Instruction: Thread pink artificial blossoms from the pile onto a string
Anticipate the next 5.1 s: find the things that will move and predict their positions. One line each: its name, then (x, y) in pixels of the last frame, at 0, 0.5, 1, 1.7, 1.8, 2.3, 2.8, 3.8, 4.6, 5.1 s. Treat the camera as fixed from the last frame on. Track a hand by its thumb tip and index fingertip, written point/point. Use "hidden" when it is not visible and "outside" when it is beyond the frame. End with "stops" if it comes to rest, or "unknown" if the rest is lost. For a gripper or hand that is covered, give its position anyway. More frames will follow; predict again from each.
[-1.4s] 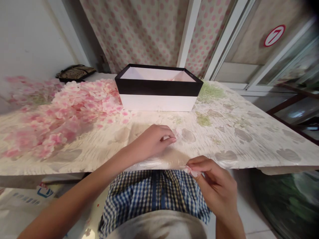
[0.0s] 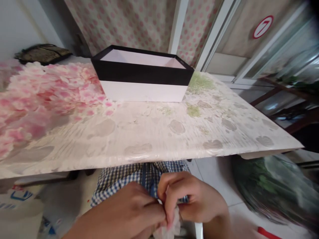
pale pink blossom sprig: (168, 226) (144, 125) stops
pink artificial blossom: (109, 112) (109, 112) (109, 112) (109, 111) (109, 111) (104, 108) (143, 137) (156, 167) (156, 183) (152, 193)
left hand: (152, 210)/(164, 227) (140, 131)/(143, 122) (79, 125)/(86, 134) (108, 106)/(111, 106) (107, 107)/(109, 108) (112, 107)/(97, 121) (146, 127)/(130, 147) (159, 167)/(152, 184) (155, 185)/(155, 202) (155, 201)/(144, 216)
right hand: (166, 216)/(175, 228) (200, 126)/(196, 128) (203, 132)/(203, 135) (206, 124)/(203, 123) (207, 123)/(206, 122) (207, 123)/(207, 121) (176, 145)/(178, 147) (159, 169)/(161, 173) (159, 190)/(166, 185) (151, 210)/(155, 213)

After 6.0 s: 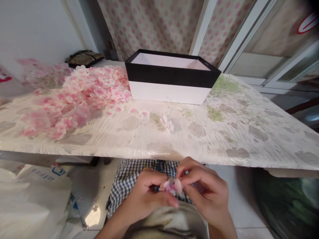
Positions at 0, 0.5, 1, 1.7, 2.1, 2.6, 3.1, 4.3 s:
pink artificial blossom: (173, 187) (173, 174) (174, 175) (172, 177) (166, 175) (168, 178) (166, 176) (172, 189)
left hand: (183, 206)/(161, 206) (174, 177)/(175, 189) (177, 183)/(174, 201) (176, 176)/(177, 194) (167, 172)/(170, 191) (166, 175)/(172, 184) (165, 177)/(170, 186) (172, 190)/(175, 207)
right hand: (179, 182)/(179, 191) (196, 177)/(202, 177) (179, 172)/(181, 174) (178, 174)/(180, 176) (186, 207)/(185, 218) (203, 230)/(204, 212) (192, 198)/(196, 188) (172, 191)/(179, 196)

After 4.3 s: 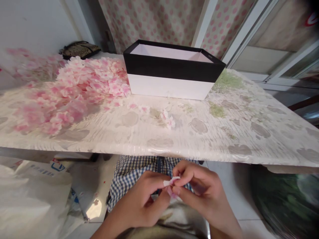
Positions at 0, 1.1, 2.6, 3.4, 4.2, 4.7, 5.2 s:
pale pink blossom sprig: (168, 119) (168, 119) (167, 120) (190, 159) (173, 158) (177, 166) (177, 165)
pink artificial blossom: (172, 187) (177, 181) (191, 178) (192, 195) (184, 202) (183, 209) (190, 214)
left hand: (172, 188)/(175, 204) (166, 177)/(171, 179) (162, 122)/(164, 125) (172, 155)/(175, 153) (176, 190)/(181, 200) (177, 192)/(184, 206) (167, 190)/(181, 195)
right hand: (173, 188)/(180, 194) (182, 182)/(178, 191) (191, 177)/(187, 180) (194, 193)/(195, 196) (184, 202)/(184, 204) (182, 204)/(186, 208) (191, 204)/(197, 221)

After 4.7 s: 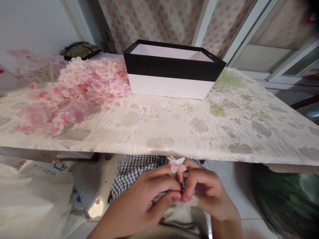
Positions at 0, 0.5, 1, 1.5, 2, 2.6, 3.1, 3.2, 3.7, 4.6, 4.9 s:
pink artificial blossom: (183, 207) (191, 212) hidden hidden hidden hidden hidden hidden hidden hidden hidden
pink artificial blossom: (118, 104) (118, 104) (118, 104) (118, 104) (118, 104) (118, 104) (118, 104) (118, 104) (118, 104) (113, 100) (136, 112)
left hand: (178, 191)/(184, 205) (167, 188)/(181, 193) (130, 156)/(139, 160) unknown
right hand: (182, 202)/(187, 206) (192, 202)/(197, 219) (216, 78)/(215, 53) (228, 120)/(218, 116) (237, 134)/(230, 136) (247, 127)/(243, 127) (192, 127)/(184, 125) (192, 127)/(184, 124) (197, 123)/(196, 120) (201, 122)/(199, 118) (194, 125)/(192, 124)

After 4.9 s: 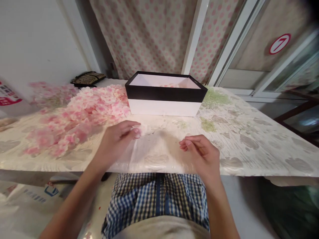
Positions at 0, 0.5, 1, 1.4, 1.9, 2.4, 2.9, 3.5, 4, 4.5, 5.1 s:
pink artificial blossom: (136, 132) (169, 147) (172, 149) (175, 151) (174, 148) (170, 152) (176, 149) (177, 151) (176, 151) (175, 150) (177, 152)
pink artificial blossom: (142, 127) (142, 127) (142, 127) (142, 127) (141, 128) (153, 128) (174, 153) (175, 155) (174, 154) (173, 152) (176, 153)
left hand: (139, 129)/(138, 126) (169, 147)/(171, 146) (170, 148)/(173, 148) (172, 155)/(176, 154) (137, 129)/(141, 126) (154, 128)/(153, 128) (173, 153)/(176, 151) (173, 155)/(177, 154) (172, 152)/(176, 153) (168, 148)/(174, 146) (173, 153)/(178, 155)
right hand: (186, 142)/(185, 141) (174, 149)/(171, 149) (174, 150)/(174, 152) (173, 151)/(173, 148) (172, 150)/(173, 144) (169, 152)/(170, 150) (176, 153)/(177, 155) (176, 155)/(179, 158) (176, 156)/(177, 158) (175, 155)/(175, 157) (177, 153)/(178, 152)

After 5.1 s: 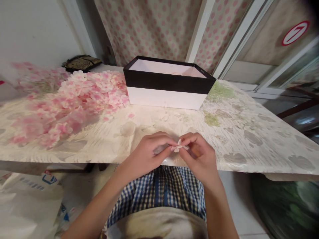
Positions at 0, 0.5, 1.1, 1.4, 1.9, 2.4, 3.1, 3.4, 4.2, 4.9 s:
pink artificial blossom: (178, 146) (177, 144) (175, 151) (176, 155) (174, 156) (174, 157) (159, 130) (162, 130) stops
pink artificial blossom: (177, 147) (177, 145) (175, 151) (176, 155) (174, 156) (174, 157) (159, 130) (162, 130) stops
pink artificial blossom: (131, 116) (131, 116) (131, 116) (131, 116) (131, 116) (131, 116) (131, 116) (131, 116) (131, 116) (150, 125)
left hand: (176, 147)/(180, 149) (148, 126)/(151, 130) (167, 146)/(172, 149) (166, 154)/(168, 157) (161, 154)/(164, 160) (159, 153)/(166, 160) (148, 134)/(158, 123) (124, 122)/(127, 112) (130, 115)/(133, 114) (151, 123)/(152, 120)
right hand: (179, 147)/(181, 146) (179, 145)/(177, 144) (175, 152)/(176, 153) (175, 153)/(175, 157) (174, 154)/(173, 160) (172, 155)/(174, 160) (187, 135)/(183, 133) (179, 136)/(179, 140) (189, 134)/(183, 125) (190, 132)/(183, 133)

